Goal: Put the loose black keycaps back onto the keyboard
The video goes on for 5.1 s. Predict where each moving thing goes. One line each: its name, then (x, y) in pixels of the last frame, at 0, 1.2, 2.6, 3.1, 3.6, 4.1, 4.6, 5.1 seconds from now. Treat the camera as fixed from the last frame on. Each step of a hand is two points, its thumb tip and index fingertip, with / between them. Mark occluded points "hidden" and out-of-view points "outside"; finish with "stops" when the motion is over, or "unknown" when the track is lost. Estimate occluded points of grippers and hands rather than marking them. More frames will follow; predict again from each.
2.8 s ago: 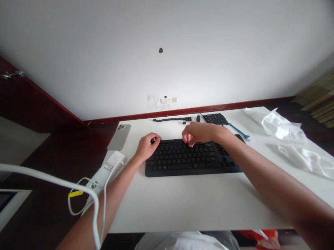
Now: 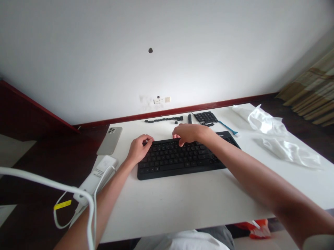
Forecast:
small black keycap: (176, 122) (178, 127) (183, 144) stops
right hand: (182, 146)/(175, 140) (179, 129)/(176, 125) (188, 144)/(185, 144) (188, 142)/(186, 147) (189, 143)/(187, 147) (185, 144)/(185, 145) stops

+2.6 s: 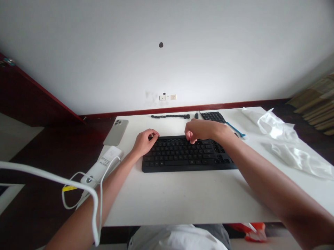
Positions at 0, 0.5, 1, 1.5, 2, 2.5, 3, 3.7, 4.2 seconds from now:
right hand: (194, 142)/(191, 142) (195, 141)/(192, 144) (195, 141)/(193, 145) (191, 142)/(190, 143) (190, 142)/(190, 142) (191, 143)/(190, 142) (191, 144)/(189, 140) (191, 145)/(184, 135) (191, 144)/(183, 137)

